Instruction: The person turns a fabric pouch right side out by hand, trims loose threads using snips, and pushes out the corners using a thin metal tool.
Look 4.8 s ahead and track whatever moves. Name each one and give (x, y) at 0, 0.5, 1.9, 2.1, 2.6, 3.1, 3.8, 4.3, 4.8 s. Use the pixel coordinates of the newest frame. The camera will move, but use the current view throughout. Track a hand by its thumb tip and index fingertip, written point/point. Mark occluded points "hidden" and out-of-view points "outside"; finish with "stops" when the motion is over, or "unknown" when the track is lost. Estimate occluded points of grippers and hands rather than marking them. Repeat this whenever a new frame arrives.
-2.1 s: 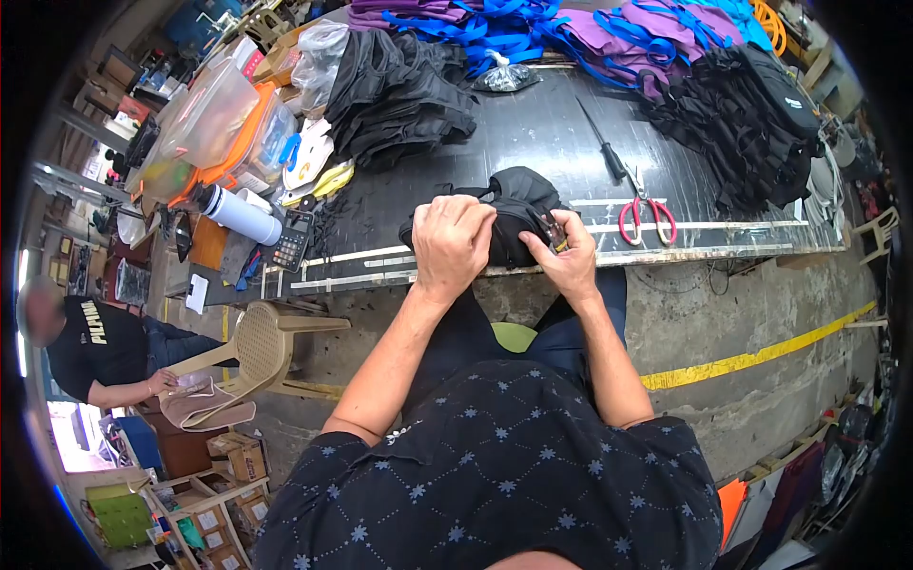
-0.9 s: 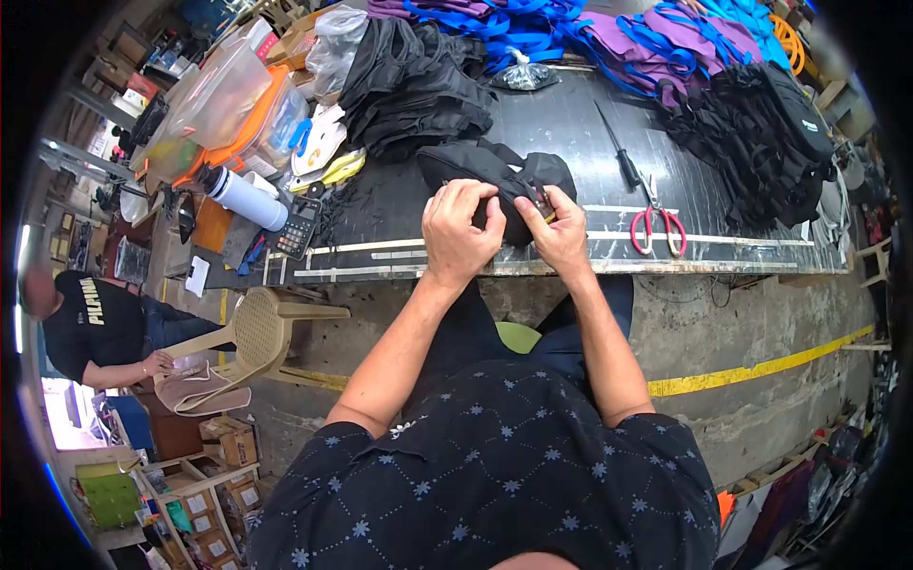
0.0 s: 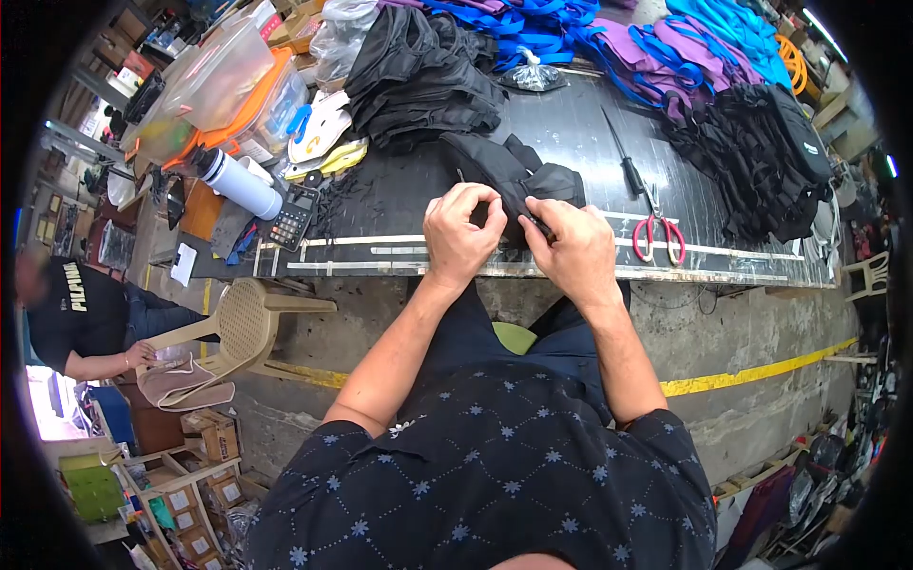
black fabric Yamaha pouch: (509, 180) (507, 175) (495, 195) (493, 200) (490, 202) (487, 203) (487, 203) (486, 204) (479, 201)
small thread snips: (541, 224) hidden (524, 193) (525, 187) (537, 197) (534, 193) (531, 187) (527, 184) (536, 191)
left hand: (496, 203)/(492, 203) (496, 202)/(493, 200) (492, 190)/(491, 184) (492, 183)/(489, 180) (491, 179)/(490, 178) (490, 181)/(491, 180) (485, 172)/(482, 177) (489, 172)/(485, 178) (449, 148)/(451, 166)
right hand: (526, 224)/(533, 205) (521, 212)/(528, 203) (507, 201)/(512, 191) (515, 196)/(529, 180) (514, 198)/(523, 187) (512, 195)/(521, 186) (512, 189)/(521, 180) (507, 190)/(519, 181) (516, 198)/(520, 190)

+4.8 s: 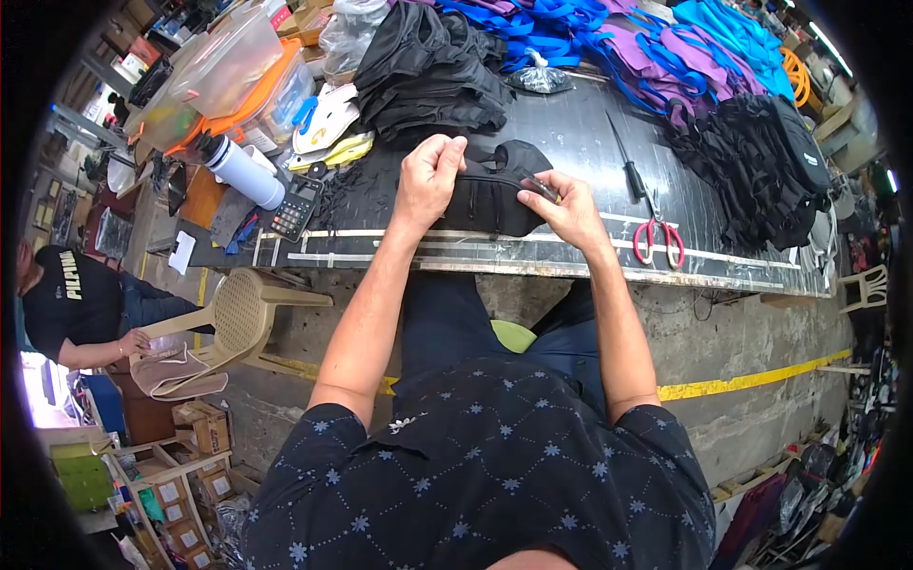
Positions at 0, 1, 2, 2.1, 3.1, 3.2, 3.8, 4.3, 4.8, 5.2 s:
black fabric Yamaha pouch: (486, 197) (500, 186) (514, 212) (521, 216) (500, 215) (500, 216) (471, 174) (483, 187) (491, 192) (517, 179)
small thread snips: (542, 190) (583, 187) (572, 206) (574, 204) (567, 165) (579, 169) (599, 192) (564, 188) (569, 187) (600, 176)
left hand: (460, 143)/(460, 160) (414, 176)/(420, 199) (502, 202)/(506, 195) (514, 200)/(520, 186) (533, 203)/(523, 191) (533, 203)/(522, 193) (420, 117)/(420, 121) (416, 146)/(397, 142) outside outside
right hand: (522, 195)/(526, 188) (571, 188)/(580, 199) (551, 210)/(547, 206) (553, 207)/(549, 203) (554, 175)/(549, 177) (567, 172)/(560, 178) (586, 195)/(571, 198) (534, 189)/(531, 181) (537, 190)/(536, 179) (575, 174)/(567, 166)

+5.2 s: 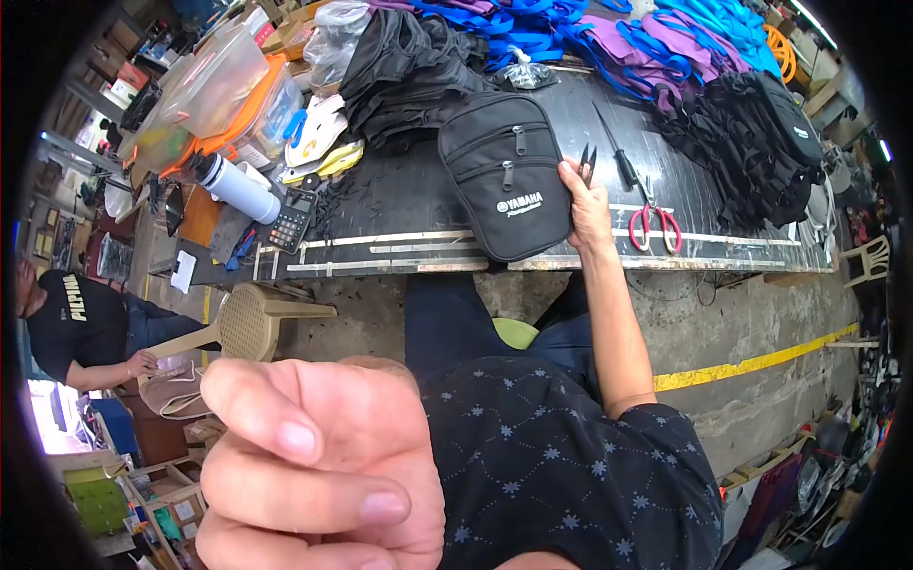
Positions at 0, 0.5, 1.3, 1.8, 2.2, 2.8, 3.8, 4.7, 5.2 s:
black fabric Yamaha pouch: (505, 175) (520, 175) (481, 147) (476, 203) (472, 208) (490, 217) (469, 241) (433, 172) (445, 218)
small thread snips: (586, 164) (596, 168) (523, 211) (584, 200) (582, 208) (599, 213) stops
left hand: outside outside (476, 172)/(426, 129) (423, 198)/(422, 176) (432, 185)/(426, 162) (455, 173)/(460, 156) (443, 185)/(455, 164) (368, 140)/(357, 109) (417, 237)/(382, 188)
right hand: (562, 165)/(554, 158) (576, 166)/(564, 160) (501, 211)/(506, 191) (577, 206)/(593, 192) (579, 211)/(594, 190) (521, 186)/(520, 156) (545, 151)/(527, 151) (489, 228)/(473, 223) (507, 166)/(491, 163)

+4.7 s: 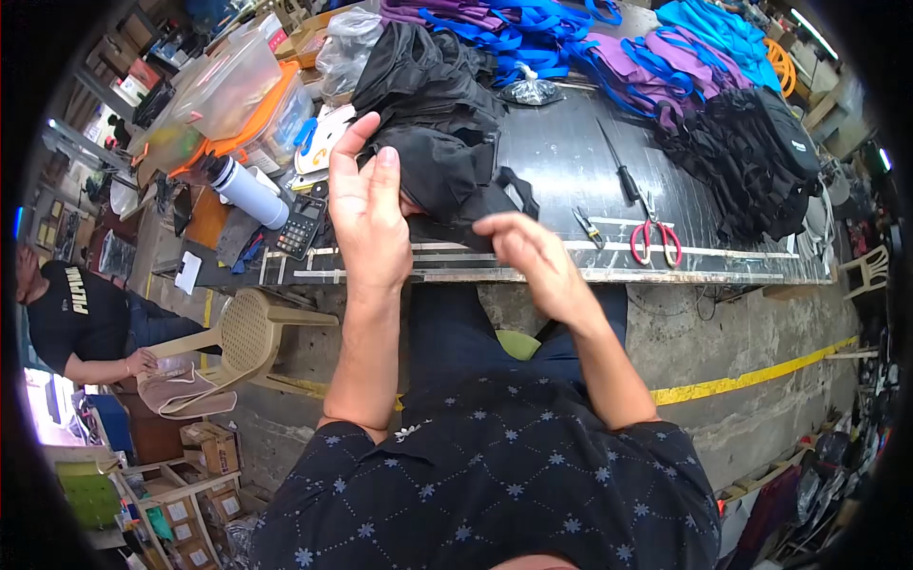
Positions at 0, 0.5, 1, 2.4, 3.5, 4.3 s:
black fabric Yamaha pouch: (449, 182) (460, 227) (512, 279) (476, 191) (475, 173) (485, 175)
long thin screwdriver with black handle: (621, 168) (621, 168) (621, 168) (624, 169) (561, 263) (563, 282)
left hand: (389, 149)/(378, 118) (435, 243)/(402, 195) (524, 268)/(525, 250) (473, 164)/(476, 151) (418, 119)/(447, 109) (430, 127)/(450, 104)
right hand: (501, 237)/(484, 233) (520, 178)/(504, 176) (498, 202)/(541, 224) (612, 188)/(634, 174) (567, 293)/(577, 275) (572, 308)/(582, 289)

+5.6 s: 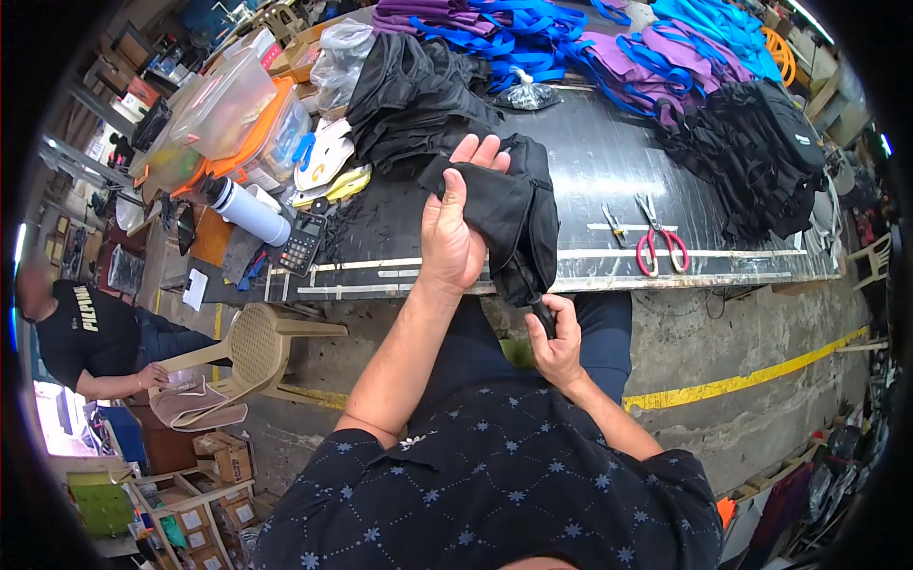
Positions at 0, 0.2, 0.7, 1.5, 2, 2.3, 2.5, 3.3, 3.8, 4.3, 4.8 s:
black fabric Yamaha pouch: (511, 214) (513, 219) (508, 235) (503, 236) (513, 239) (516, 238) (513, 240) (493, 224) (484, 224) stops
long thin screwdriver with black handle: (535, 302) (533, 305) (551, 300) (554, 301) (558, 299) (561, 295) (576, 275) (539, 297) (533, 293) (526, 295) (510, 299)
left hand: (448, 167)/(473, 140) (457, 168)/(483, 145) (473, 167)/(491, 144) (461, 173)/(497, 144) (467, 174)/(510, 156) (470, 169)/(505, 153) (470, 169)/(505, 154) (439, 158)/(461, 129) (410, 149)/(440, 132) (406, 161)/(438, 134) (426, 164)/(453, 140)
right hand: (528, 315)/(542, 299) (522, 324)/(528, 307) (540, 315)/(549, 302) (549, 315)/(559, 306) (550, 313)/(560, 301) (551, 304)/(569, 293) (574, 283)/(589, 277) (529, 306)/(543, 296) (526, 304)/(537, 297) (515, 301)/(527, 294) (509, 311)/(511, 309)

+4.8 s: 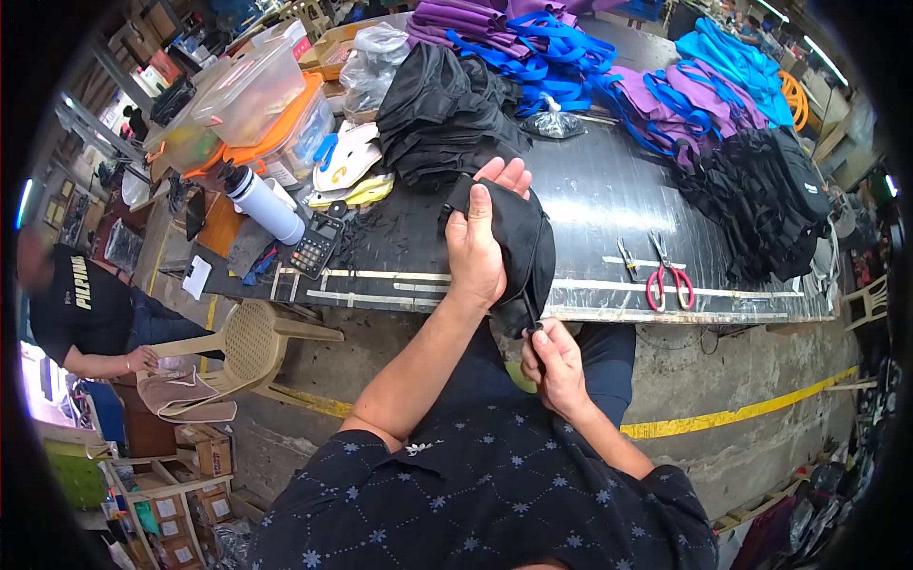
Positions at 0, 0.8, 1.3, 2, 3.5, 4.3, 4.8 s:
black fabric Yamaha pouch: (518, 251) (519, 243) (528, 244) (522, 252) (512, 247) (507, 232) (514, 240)
long thin screwdriver with black handle: (535, 325) (557, 312) (530, 325) (550, 316) (538, 314) (532, 327) (522, 329)
left hand: (475, 185)/(499, 164) (501, 185)/(520, 170) (503, 192)/(518, 176) (495, 182)/(528, 188) (469, 183)/(498, 169) (441, 164)/(476, 152) (471, 182)/(487, 161)
right hand: (534, 337)/(535, 335) (560, 325)/(565, 320) (537, 334)/(531, 338) (548, 325)/(556, 322) (537, 328)/(546, 320) (535, 343)/(536, 318) (519, 343)/(515, 312)

